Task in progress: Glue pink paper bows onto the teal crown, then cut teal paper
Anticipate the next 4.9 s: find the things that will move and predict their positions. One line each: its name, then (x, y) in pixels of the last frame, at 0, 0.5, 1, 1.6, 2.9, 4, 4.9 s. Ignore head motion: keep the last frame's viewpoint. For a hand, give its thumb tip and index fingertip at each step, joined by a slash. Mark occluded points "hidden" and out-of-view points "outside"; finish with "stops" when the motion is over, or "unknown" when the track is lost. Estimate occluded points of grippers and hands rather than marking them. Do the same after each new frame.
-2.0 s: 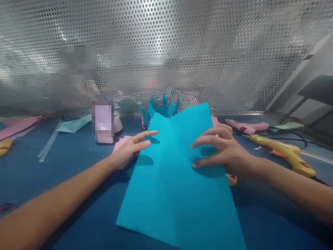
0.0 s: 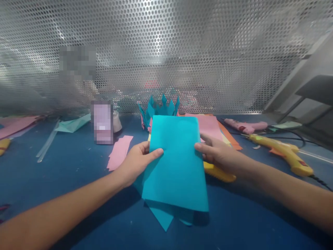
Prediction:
teal paper sheet: (175, 163) (164, 143) (171, 166) (182, 180) (182, 187) (167, 181) (166, 179)
yellow utility knife: (216, 172) (212, 172) (205, 143) (205, 151) stops
left hand: (165, 149)/(164, 147) (155, 140)/(154, 138) (159, 150)/(157, 143) (168, 161)/(168, 155) (158, 146)/(155, 155) (153, 148)/(154, 139) (154, 151)/(157, 152)
right hand: (195, 141)/(185, 132) (194, 167)/(182, 140) (199, 144)/(194, 134) (187, 167)/(178, 152) (183, 170)/(178, 154) (185, 190)/(163, 176) unknown

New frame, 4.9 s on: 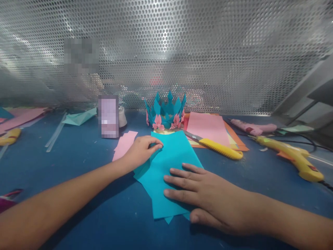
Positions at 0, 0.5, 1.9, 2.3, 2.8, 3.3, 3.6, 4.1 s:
left hand: (162, 146)/(164, 147) (162, 147)/(164, 148) (161, 162)/(156, 162) (159, 174)/(155, 162) (159, 176)/(155, 162) (156, 173)/(154, 161) (152, 175)/(150, 165) (155, 177)/(151, 164)

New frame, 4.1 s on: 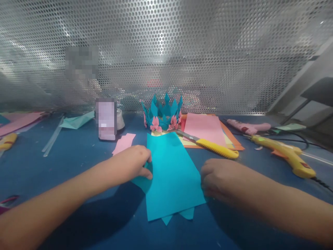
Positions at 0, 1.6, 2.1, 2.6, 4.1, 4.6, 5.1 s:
teal paper sheet: (172, 176) (170, 172) (161, 173) (155, 172) stops
yellow utility knife: (212, 146) (212, 146) (206, 142) (226, 154) hidden (232, 166) (221, 169)
left hand: (152, 178)/(149, 165) (145, 177)/(143, 170) (147, 186)/(132, 187) (172, 165)/(178, 162) (176, 159)/(180, 151) (178, 159)/(182, 159) (174, 160)/(181, 159)
right hand: (200, 188)/(213, 203) (199, 159)/(197, 157) (208, 145)/(203, 142) (229, 152)/(221, 146) unknown

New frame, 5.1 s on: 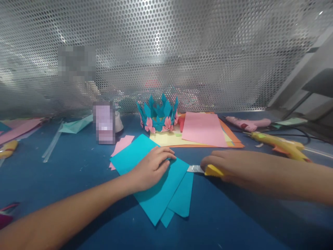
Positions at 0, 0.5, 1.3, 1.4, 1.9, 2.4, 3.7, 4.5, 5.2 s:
teal paper sheet: (151, 177) (151, 177) (150, 178) (150, 179) (149, 178) (149, 177) (151, 178) (159, 182) (164, 188)
yellow utility knife: (217, 169) (208, 173) (206, 170) (205, 169) (200, 164) (196, 162) (195, 162) (199, 160) (192, 161)
left hand: (169, 161)/(177, 161) (171, 166)/(177, 161) (171, 166)/(176, 159) (171, 167)/(176, 159) (170, 166)/(175, 159) (170, 166)/(169, 152) (156, 156)/(165, 150) (150, 144)/(152, 139) (155, 153)/(160, 150)

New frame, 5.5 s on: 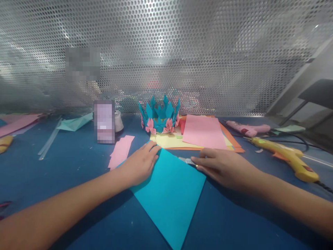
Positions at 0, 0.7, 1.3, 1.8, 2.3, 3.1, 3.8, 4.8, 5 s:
yellow utility knife: (195, 163) (188, 161) (183, 158) (176, 153) (170, 148) (169, 148) (170, 149) (198, 145) (198, 145)
left hand: (158, 155)/(162, 151) (164, 160)/(163, 151) (164, 161)/(164, 150) (164, 160)/(158, 154) (164, 159)/(156, 157) (164, 161)/(157, 158) (165, 162)/(158, 158) (154, 146)/(153, 143) (154, 143)/(152, 144)
right hand: (199, 165)/(191, 163) (191, 163)/(185, 161) (183, 159)/(180, 156) (177, 155)/(176, 153) (170, 152)/(172, 150) (169, 152)/(171, 150) (172, 149)/(174, 149) (181, 155)/(169, 149) (184, 156)/(170, 152)

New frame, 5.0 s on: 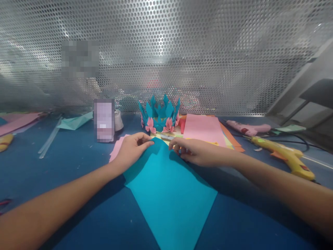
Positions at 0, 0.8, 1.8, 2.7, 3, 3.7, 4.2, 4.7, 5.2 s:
teal paper sheet: (169, 191) (169, 184) (165, 158) (171, 165) (172, 165) (165, 168) stops
left hand: (154, 142)/(151, 143) (150, 134)/(148, 134) (154, 137)/(147, 128) (159, 143)/(155, 137) (159, 143)/(155, 137) (155, 149)/(152, 135) (153, 153)/(158, 148) (153, 153)/(159, 157) (155, 166)/(160, 157)
right hand: (184, 154)/(170, 150) (183, 155)/(178, 156) (168, 147)/(164, 139) (167, 157)/(163, 150) (166, 157)/(163, 150) (170, 150)/(170, 132) (170, 184)/(151, 187) (170, 186)/(152, 188) (175, 191)/(158, 192)

